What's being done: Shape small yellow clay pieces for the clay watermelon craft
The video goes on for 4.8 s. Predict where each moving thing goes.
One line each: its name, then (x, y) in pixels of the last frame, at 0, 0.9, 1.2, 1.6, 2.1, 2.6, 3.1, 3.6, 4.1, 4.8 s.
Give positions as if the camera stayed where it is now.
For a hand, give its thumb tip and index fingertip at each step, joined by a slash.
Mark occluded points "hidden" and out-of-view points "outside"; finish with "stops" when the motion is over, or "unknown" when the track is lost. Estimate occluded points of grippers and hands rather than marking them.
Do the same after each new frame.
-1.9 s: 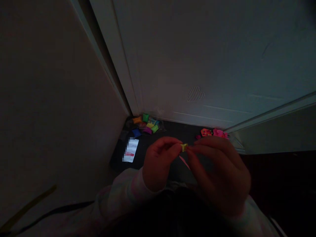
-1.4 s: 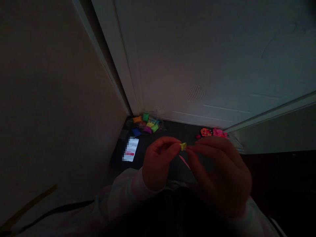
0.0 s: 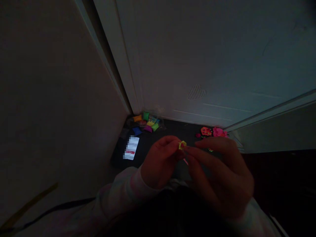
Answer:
small yellow clay piece: (182, 145) (182, 145) (183, 147) (183, 150) stops
thin metal needle: (188, 149) (188, 147) (188, 152) (189, 153) (190, 153) (190, 154) (189, 152) (190, 155) stops
left hand: (180, 142)/(180, 145) (180, 142)/(180, 146) (180, 142)/(180, 146) (181, 143)/(181, 149) (182, 145)/(183, 151) (181, 144)/(182, 149) stops
right hand: (191, 160)/(186, 150) (191, 159)/(186, 149) (193, 158)/(188, 148) (189, 151)/(186, 150) stops

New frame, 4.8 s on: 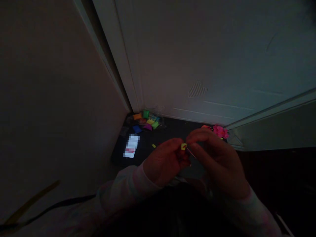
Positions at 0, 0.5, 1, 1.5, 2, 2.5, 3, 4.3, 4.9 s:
left hand: (181, 140)/(181, 145) (183, 141)/(182, 147) (183, 143)/(183, 147) (184, 143)/(185, 147) (182, 162)/(185, 153) (180, 154)/(186, 154) (180, 154)/(187, 153) (182, 153)/(189, 156) (180, 150)/(188, 150)
right hand: (190, 147)/(188, 146) (189, 146)/(187, 148) (189, 147)/(187, 148) (192, 148)/(189, 147) (192, 152)/(191, 148) (193, 157)/(192, 155) (191, 157)/(188, 154) (191, 157)/(188, 153) (189, 156)/(188, 152)

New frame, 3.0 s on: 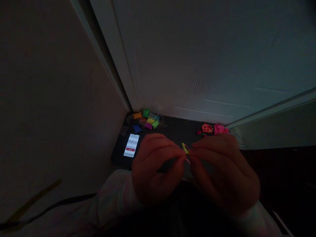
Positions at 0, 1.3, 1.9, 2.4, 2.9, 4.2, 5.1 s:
small yellow clay piece: (186, 149) (186, 148) (184, 144) (188, 154) (189, 157) (196, 154) (188, 150)
left hand: (180, 155)/(187, 156) (181, 155)/(189, 159) (179, 152)/(188, 152) (181, 155)/(187, 156) (183, 160)/(191, 155) (179, 155)/(188, 147) (183, 154)/(187, 152)
right hand: (191, 159)/(188, 156) (191, 158)/(188, 155) (189, 158)/(187, 153) (190, 155)/(185, 145) (189, 156)/(189, 153) (197, 150)/(192, 152) (185, 150)/(181, 152)

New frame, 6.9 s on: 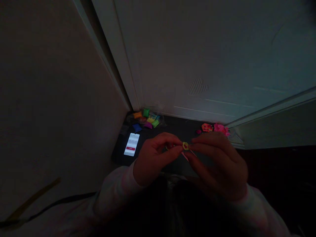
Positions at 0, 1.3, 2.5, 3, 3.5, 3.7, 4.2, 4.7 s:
left hand: (182, 149)/(183, 148) (181, 147)/(181, 145) (173, 146)/(173, 143) (150, 147)/(150, 147) (147, 147)/(146, 145) (152, 146)/(151, 143) (159, 144)/(159, 142) (172, 140)/(171, 142)
right hand: (187, 154)/(187, 148) (195, 154)/(189, 147) (180, 146)/(179, 148) unknown

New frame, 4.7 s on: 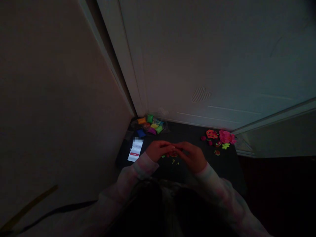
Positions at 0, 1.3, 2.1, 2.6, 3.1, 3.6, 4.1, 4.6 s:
yellow clay lump: hidden (165, 151) (169, 154) (189, 150) (190, 152) (189, 151) (188, 150) (184, 154)
pink plastic clay knife: hidden hidden hidden (188, 161) (190, 163) (193, 166) (193, 166) hidden
left hand: (175, 148)/(175, 149) (168, 149)/(165, 149) (170, 153)/(168, 154) (158, 148)/(157, 146) (159, 149)/(158, 147) (172, 137)/(174, 137) (186, 152)/(190, 149) (186, 151)/(184, 152)

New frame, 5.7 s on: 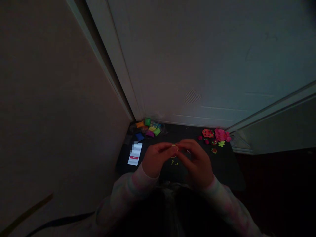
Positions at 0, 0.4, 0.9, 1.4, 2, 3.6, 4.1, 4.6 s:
left hand: (176, 147)/(178, 148) (176, 147)/(177, 150) (175, 149)/(179, 148) (174, 146)/(174, 146) (174, 146)/(173, 145) (172, 126)/(187, 124) unknown
right hand: (176, 153)/(174, 148) (176, 154)/(173, 147) (176, 150)/(174, 146) (177, 145)/(174, 145) (176, 151)/(174, 144) (177, 151)/(177, 120) unknown

